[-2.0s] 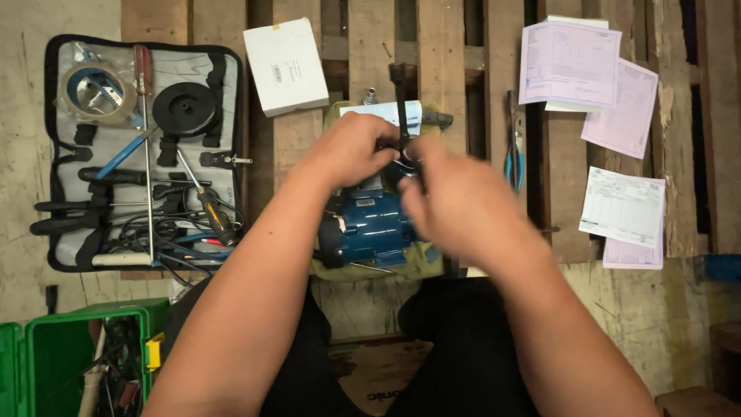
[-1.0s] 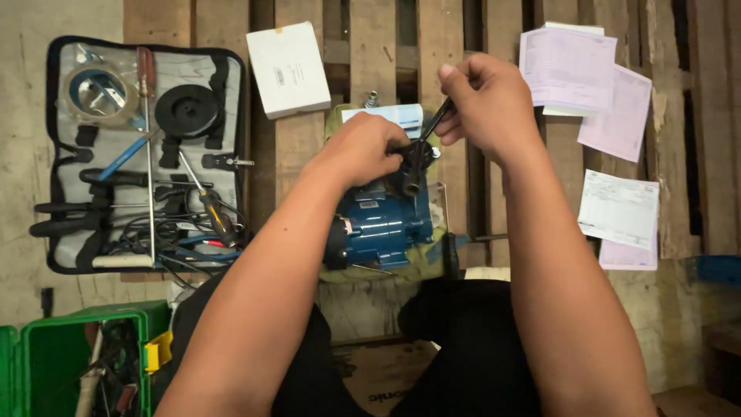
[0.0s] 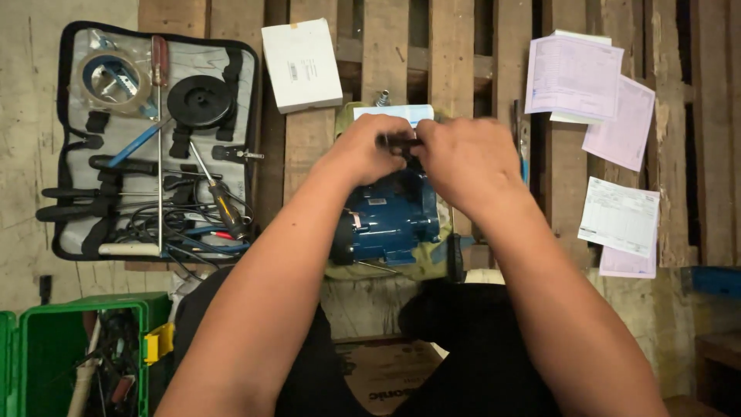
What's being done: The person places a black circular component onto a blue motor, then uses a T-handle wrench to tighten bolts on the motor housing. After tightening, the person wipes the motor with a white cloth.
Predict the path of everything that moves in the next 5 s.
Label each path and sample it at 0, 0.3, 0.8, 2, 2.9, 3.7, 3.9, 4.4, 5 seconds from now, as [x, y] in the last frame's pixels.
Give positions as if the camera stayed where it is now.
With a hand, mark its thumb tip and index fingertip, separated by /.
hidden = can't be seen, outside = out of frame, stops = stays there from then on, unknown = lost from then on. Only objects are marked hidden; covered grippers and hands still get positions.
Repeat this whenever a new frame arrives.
black three-way socket wrench: [405, 142] [415, 125] [506, 140] [463, 132] [465, 115] [481, 131] [474, 134] [484, 144] [480, 146]
left hand: [406, 162]/[414, 140] [404, 167]/[409, 146] [426, 179]/[428, 135] [426, 175]/[426, 139] [454, 150]/[448, 154] [416, 178]/[428, 136] [416, 178]/[425, 143] [420, 182]/[433, 143] [436, 183]/[437, 149]
right hand: [427, 145]/[431, 144] [421, 140]/[435, 146] [508, 143]/[512, 149] [467, 138]/[475, 149] [472, 126]/[482, 139] [446, 168]/[460, 133] [445, 141]/[471, 128] [455, 164]/[469, 154] [455, 143]/[472, 144]

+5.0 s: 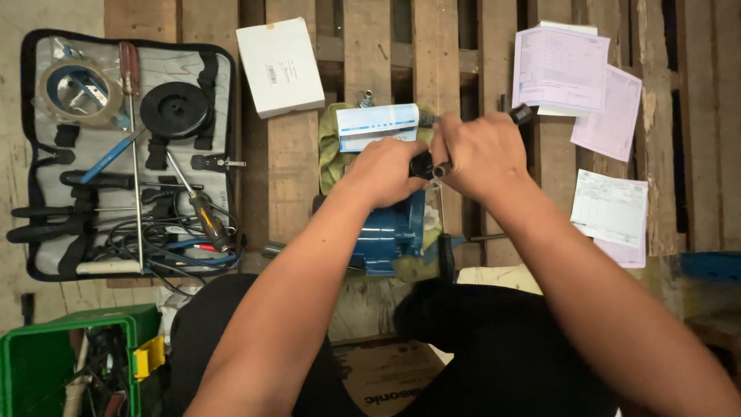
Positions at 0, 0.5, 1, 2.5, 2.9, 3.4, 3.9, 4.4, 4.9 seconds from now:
black three-way socket wrench: [465, 146] [487, 148] [440, 127] [492, 180] [486, 178] [474, 167] [470, 171] [463, 164] [445, 154]
blue pump motor: [377, 225] [372, 225] [361, 224] [376, 222] stops
left hand: [423, 185]/[423, 150] [410, 179]/[404, 137] [362, 201]/[351, 161] [386, 221]/[366, 181] [383, 219]/[363, 183] stops
right hand: [441, 144]/[458, 144] [467, 162]/[473, 157] [410, 173]/[424, 178] [471, 188]/[482, 183] [450, 189]/[465, 185] [435, 161]/[460, 171] [447, 153]/[457, 168] [427, 172]/[441, 168] [427, 170]/[437, 163]

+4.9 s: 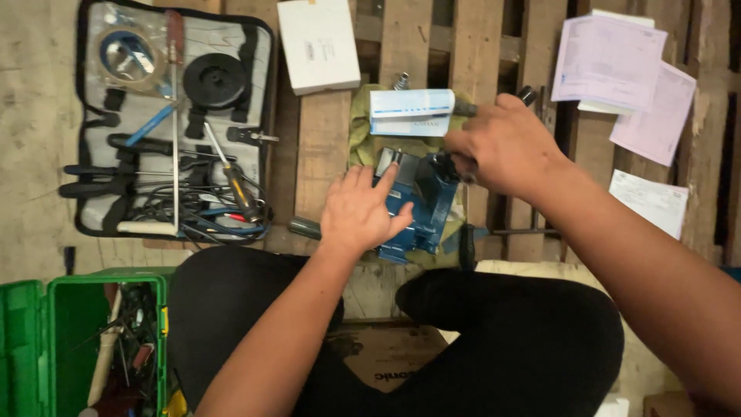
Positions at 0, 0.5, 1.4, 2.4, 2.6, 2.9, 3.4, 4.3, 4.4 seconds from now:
black three-way socket wrench: [480, 145] [459, 143] [473, 137] [521, 164] [512, 170] [509, 166] [497, 151] [474, 152] [473, 152]
right hand: [460, 160]/[471, 154] [448, 157]/[457, 146] [454, 154]/[462, 139] [485, 178]/[503, 183] [483, 155]/[506, 166] [488, 151]/[505, 163] [466, 159]/[473, 152] [463, 144]/[467, 160] [473, 145]/[462, 158]

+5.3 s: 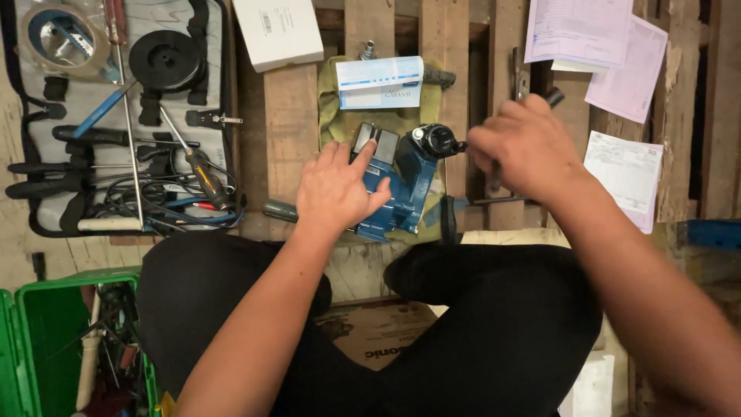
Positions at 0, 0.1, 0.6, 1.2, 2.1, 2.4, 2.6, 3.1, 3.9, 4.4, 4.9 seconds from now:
black three-way socket wrench: [500, 148] [496, 148] [484, 146] [483, 118] [445, 123] [464, 117] [517, 125] [495, 148] [520, 126] [457, 127] [445, 124]
right hand: [467, 158]/[487, 159] [463, 150]/[483, 157] [487, 132]/[484, 148] [445, 117]/[468, 120] [439, 120]/[438, 131] [445, 112]/[442, 135] [474, 112]/[500, 133] [461, 146]/[479, 154] [477, 109]/[501, 138] [444, 117]/[447, 135] [445, 133]/[433, 136]

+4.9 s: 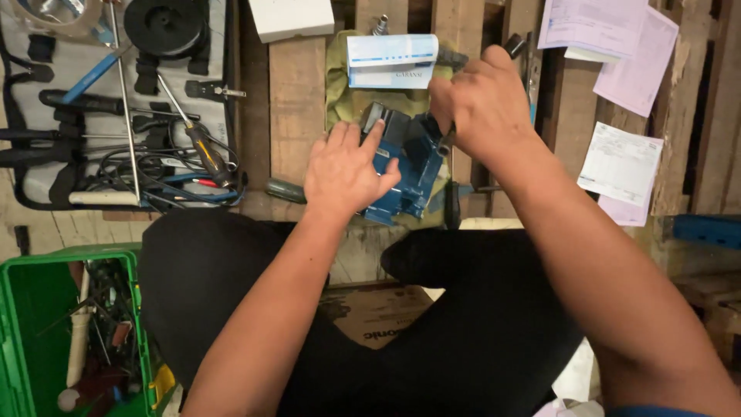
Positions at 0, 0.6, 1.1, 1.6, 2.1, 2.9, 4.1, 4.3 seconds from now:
black three-way socket wrench: [463, 107] [529, 92] [492, 147] [544, 122] [531, 118] [467, 94] stops
blue pump motor: [387, 173] [386, 174] [401, 177] [407, 176] [408, 177] [406, 177] [382, 173] [380, 180]
left hand: [394, 163]/[378, 121] [393, 158]/[379, 121] [431, 150]/[447, 106] [458, 145]/[466, 117] [459, 146]/[466, 114] [461, 146]/[455, 111] [306, 129]/[305, 141] [349, 124]/[335, 164]
right hand: [462, 116]/[450, 118] [481, 72]/[500, 95] [474, 144]/[470, 128] [529, 121]/[528, 120] [521, 133]/[520, 124] [467, 100]/[464, 89] [424, 128]/[438, 117] [417, 143]/[435, 127]

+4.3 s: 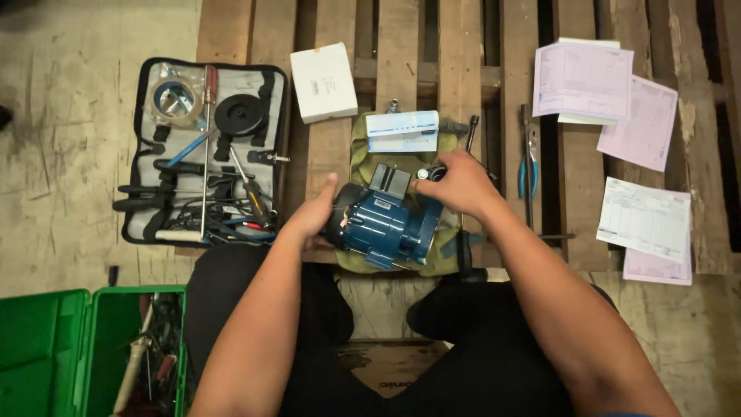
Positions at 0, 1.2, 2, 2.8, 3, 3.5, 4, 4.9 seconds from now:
blue pump motor: [384, 218] [402, 194] [415, 193] [411, 193] [411, 191] [408, 194] [400, 191] [391, 193]
left hand: [352, 167]/[348, 205] [366, 182]/[354, 171] [395, 217]/[384, 170] [392, 221]/[377, 169] [393, 219]/[374, 171] [389, 220]/[378, 168] [371, 206]/[384, 158] [317, 182]/[318, 179]
right hand: [417, 188]/[436, 177] [438, 227]/[445, 199] [453, 225]/[450, 233] [450, 225]/[455, 244] [453, 221]/[452, 242] [450, 235]/[465, 261] [492, 194]/[497, 198] [452, 214]/[457, 209]

